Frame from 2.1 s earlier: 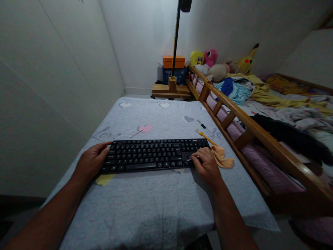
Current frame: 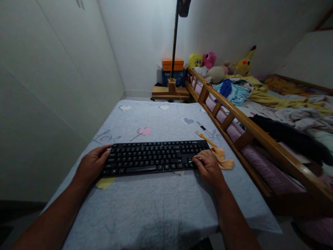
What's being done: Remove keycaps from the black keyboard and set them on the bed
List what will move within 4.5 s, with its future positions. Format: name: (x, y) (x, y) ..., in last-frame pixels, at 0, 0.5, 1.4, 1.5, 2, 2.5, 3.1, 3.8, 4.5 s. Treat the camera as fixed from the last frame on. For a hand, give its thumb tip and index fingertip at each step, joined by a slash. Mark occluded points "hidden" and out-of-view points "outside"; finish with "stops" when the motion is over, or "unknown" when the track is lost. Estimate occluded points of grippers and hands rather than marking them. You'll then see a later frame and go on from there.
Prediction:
white cotton swab: (196, 160) (197, 160) (195, 165) (195, 164) (196, 161) (199, 163) (198, 161) (203, 161) (200, 164)
right hand: (196, 159)/(193, 162) (197, 159)/(196, 162) (194, 162)/(194, 167) (194, 162)/(194, 168) (197, 159)/(195, 163) (199, 161)/(198, 165) (198, 159)/(196, 163) (203, 159)/(202, 163) (199, 162)/(199, 167)

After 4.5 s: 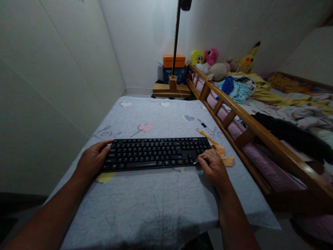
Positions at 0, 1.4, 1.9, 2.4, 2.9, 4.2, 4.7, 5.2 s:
white cotton swab: (200, 160) (217, 152) (207, 157) (207, 159) (205, 157) (215, 159) stops
right hand: (200, 158)/(199, 163) (218, 151)/(216, 153) (207, 155)/(205, 158) (206, 157)/(204, 161) (205, 156)/(203, 159) (215, 157)/(214, 161) stops

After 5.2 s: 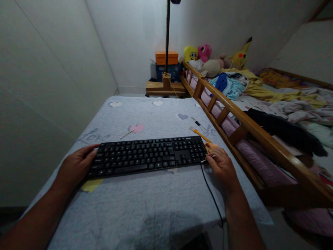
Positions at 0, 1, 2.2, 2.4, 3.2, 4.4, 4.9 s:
white cotton swab: (208, 159) (215, 158) (216, 155) (214, 153) (217, 157) (210, 153) (212, 154)
right hand: (208, 156)/(207, 161) (215, 154)/(216, 160) (215, 153)/(214, 157) (214, 152)/(212, 154) (217, 154)/(215, 158) (209, 152)/(206, 152) (211, 153)/(208, 155)

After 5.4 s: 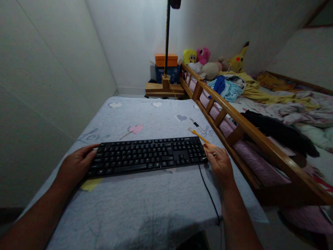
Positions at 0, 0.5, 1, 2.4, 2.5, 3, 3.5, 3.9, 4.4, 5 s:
white cotton swab: (209, 156) (210, 157) (208, 155) (205, 156) (204, 156) (205, 155) (207, 154) (206, 154) (199, 155) (194, 155)
right hand: (209, 154)/(207, 156) (209, 155)/(208, 158) (208, 154)/(205, 155) (204, 155)/(203, 158) (204, 154)/(202, 157) (204, 154)/(203, 156) (207, 152)/(207, 158) (206, 153)/(205, 155) (198, 154)/(197, 157) (194, 153)/(194, 158)

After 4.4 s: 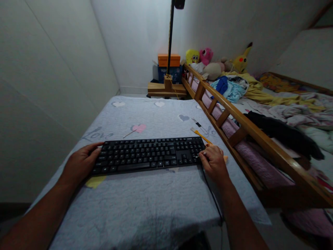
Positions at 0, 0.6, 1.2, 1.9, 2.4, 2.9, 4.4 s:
white cotton swab: (202, 155) (197, 154) (206, 154) (210, 152) (205, 153) (201, 154) (197, 152)
right hand: (201, 154)/(200, 157) (197, 153)/(197, 158) (206, 151)/(205, 156) (210, 150)/(210, 156) (204, 150)/(206, 157) (200, 152)/(201, 158) (197, 150)/(195, 155)

